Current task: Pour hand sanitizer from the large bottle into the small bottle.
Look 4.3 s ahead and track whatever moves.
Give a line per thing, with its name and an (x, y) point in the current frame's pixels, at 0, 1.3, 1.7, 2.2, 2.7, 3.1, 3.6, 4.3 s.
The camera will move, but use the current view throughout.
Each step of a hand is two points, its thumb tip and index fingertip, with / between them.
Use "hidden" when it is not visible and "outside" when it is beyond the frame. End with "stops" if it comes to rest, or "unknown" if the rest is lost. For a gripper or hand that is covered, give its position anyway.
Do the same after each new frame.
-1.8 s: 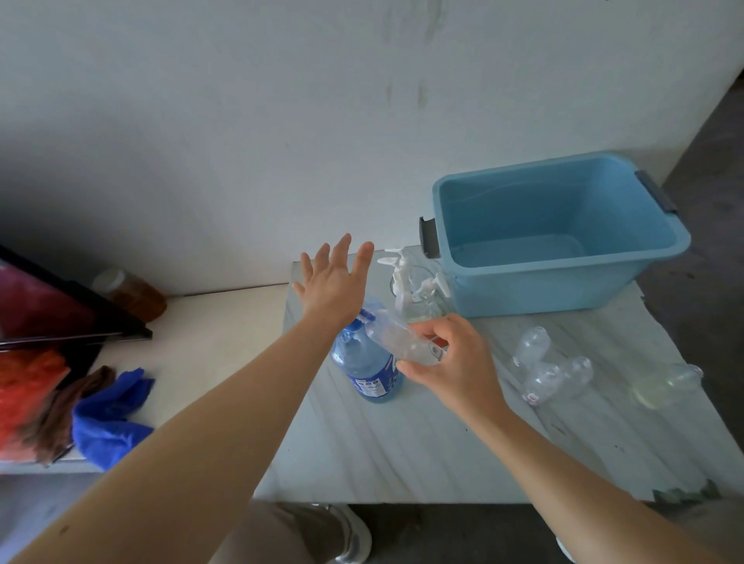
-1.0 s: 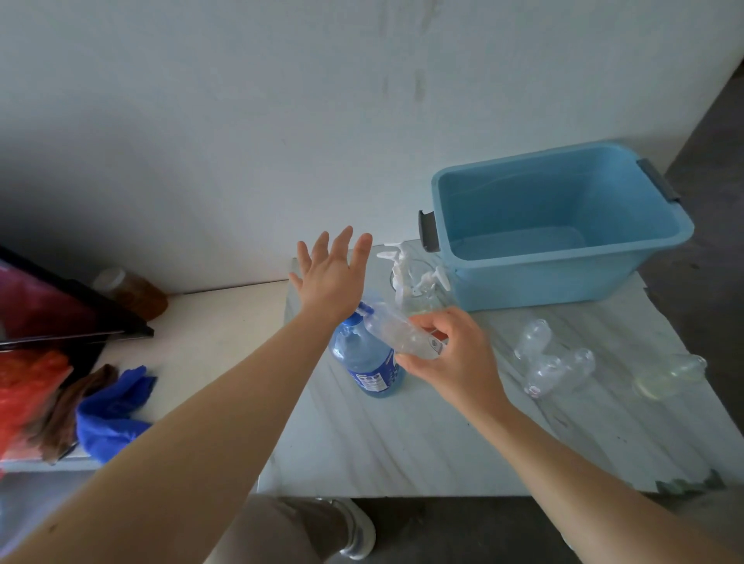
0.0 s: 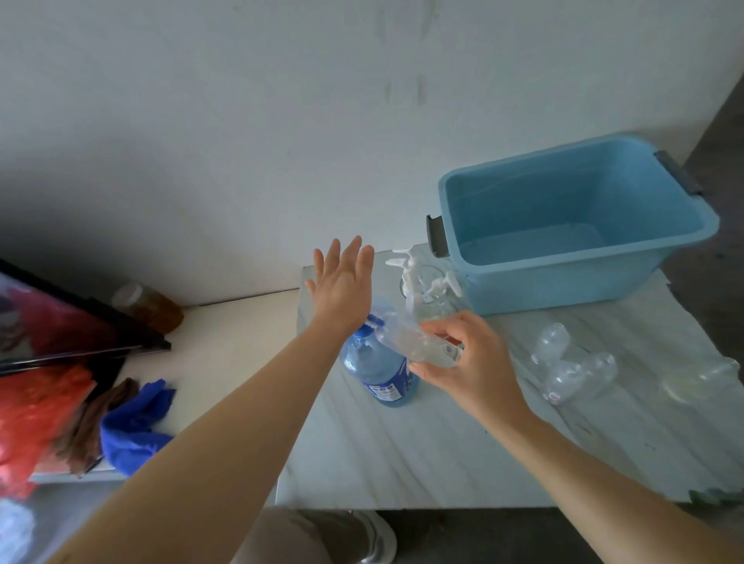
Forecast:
left hand: (364, 248)/(356, 236) (370, 248)/(363, 241) (368, 240)/(361, 234) (372, 252)/(365, 248) (362, 239)/(356, 241) (366, 250)/(359, 250) (362, 235)/(347, 226) (371, 248)/(353, 237)

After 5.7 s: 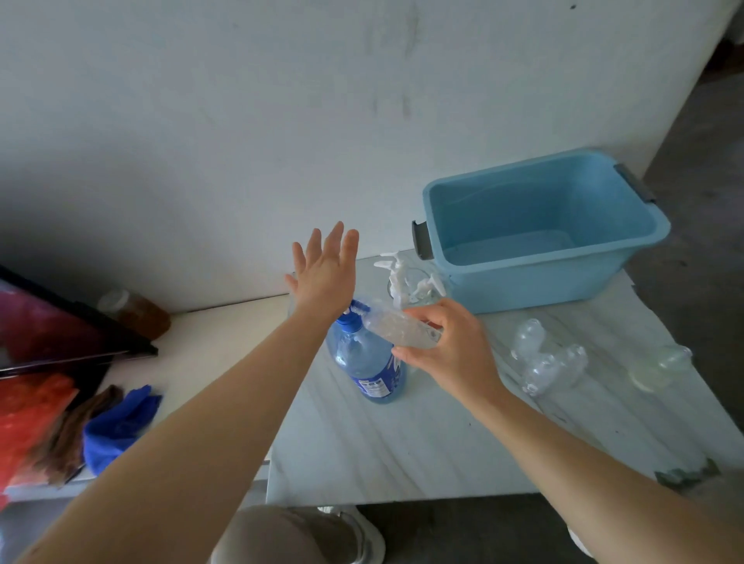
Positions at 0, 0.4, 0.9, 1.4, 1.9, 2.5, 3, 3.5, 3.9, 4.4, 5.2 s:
left hand: (351, 234)/(340, 222) (357, 242)/(350, 233) (354, 242)/(345, 235) (355, 240)/(346, 233) (355, 242)/(343, 232) (360, 242)/(352, 240) (355, 241)/(346, 236) (362, 240)/(349, 228) (362, 249)/(345, 235) (355, 235)/(342, 223) (348, 237)/(336, 225)

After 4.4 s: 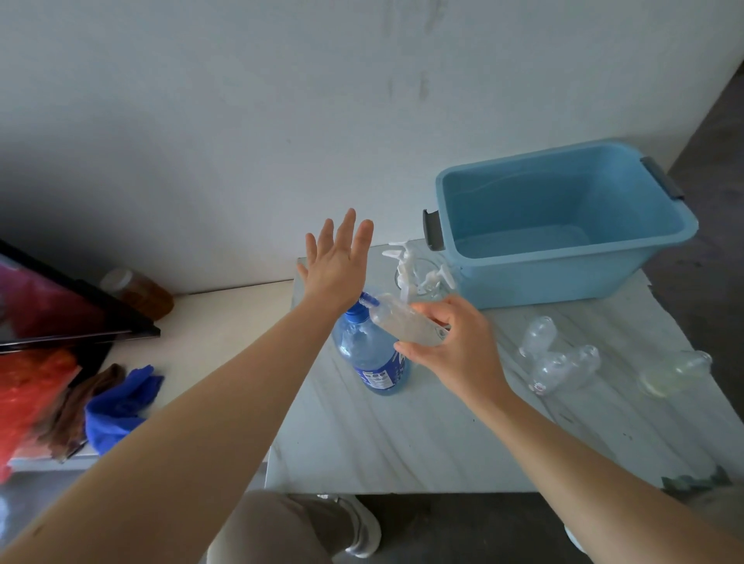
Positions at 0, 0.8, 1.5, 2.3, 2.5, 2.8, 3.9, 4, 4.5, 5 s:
small clear plastic bottle: (407, 322) (408, 325) (412, 335) (618, 391) (672, 422) (680, 426) (679, 406) stops
small clear plastic bottle: (581, 364) (581, 364) (581, 364) (581, 364) (581, 364) (581, 364) (584, 339) (564, 328) (418, 333) (405, 325)
left hand: (365, 222)/(352, 209) (358, 224)/(345, 211) (350, 216)/(336, 207) (494, 303)/(495, 279) (546, 337)/(544, 313) (594, 358)/(589, 326) (599, 339)/(591, 302) (576, 333)/(570, 296) (326, 227)/(324, 219) (359, 223)/(355, 223)
right hand: (397, 343)/(405, 311) (396, 347)/(404, 316) (404, 368)/(404, 333) (591, 408)/(622, 385) (644, 428)/(669, 417) (645, 428)/(672, 423) (565, 354)/(619, 317) (543, 341)/(577, 308) (412, 357)/(419, 323) (396, 346)/(402, 315)

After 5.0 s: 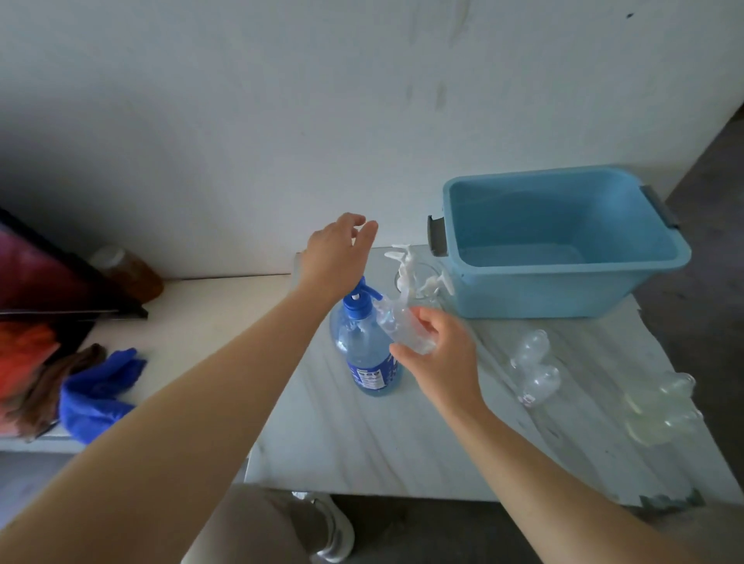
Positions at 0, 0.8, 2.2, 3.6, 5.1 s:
left hand: (369, 220)/(363, 221) (379, 236)/(368, 223) (384, 224)/(364, 197) (385, 236)/(366, 212) (378, 217)/(367, 198)

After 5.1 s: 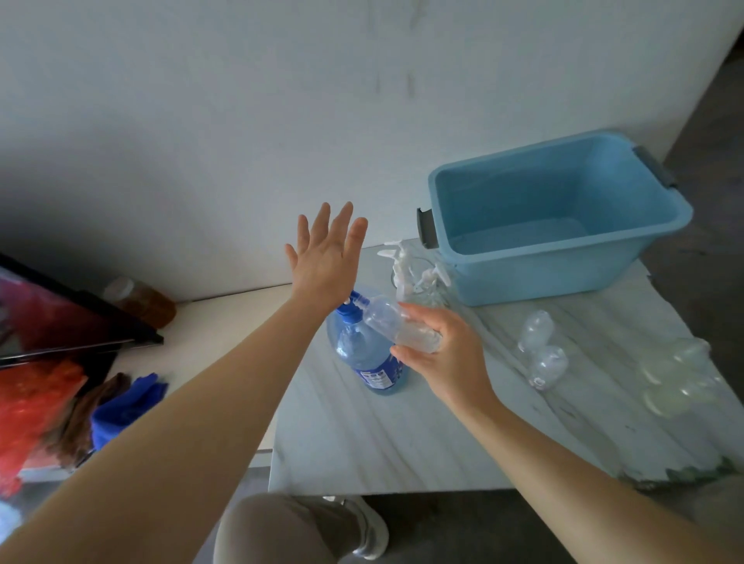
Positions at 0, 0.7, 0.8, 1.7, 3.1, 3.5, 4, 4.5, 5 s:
left hand: (358, 220)/(347, 202) (367, 236)/(357, 221) (369, 237)/(357, 219) (366, 238)/(354, 224) (362, 223)/(353, 206) (364, 226)/(356, 219) (360, 222)/(352, 206) (369, 230)/(360, 222) (357, 223)/(352, 211)

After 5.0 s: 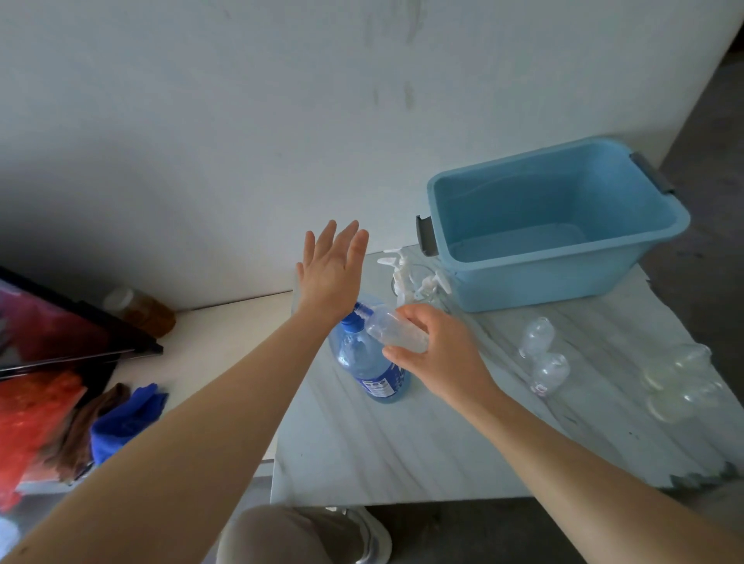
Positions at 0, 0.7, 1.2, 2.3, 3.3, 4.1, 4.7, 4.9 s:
left hand: (356, 233)/(351, 220) (370, 246)/(360, 225) (367, 234)/(357, 212) (363, 235)/(356, 220) (360, 229)/(351, 221) (357, 236)/(351, 225) (366, 236)/(357, 233) (365, 244)/(357, 238)

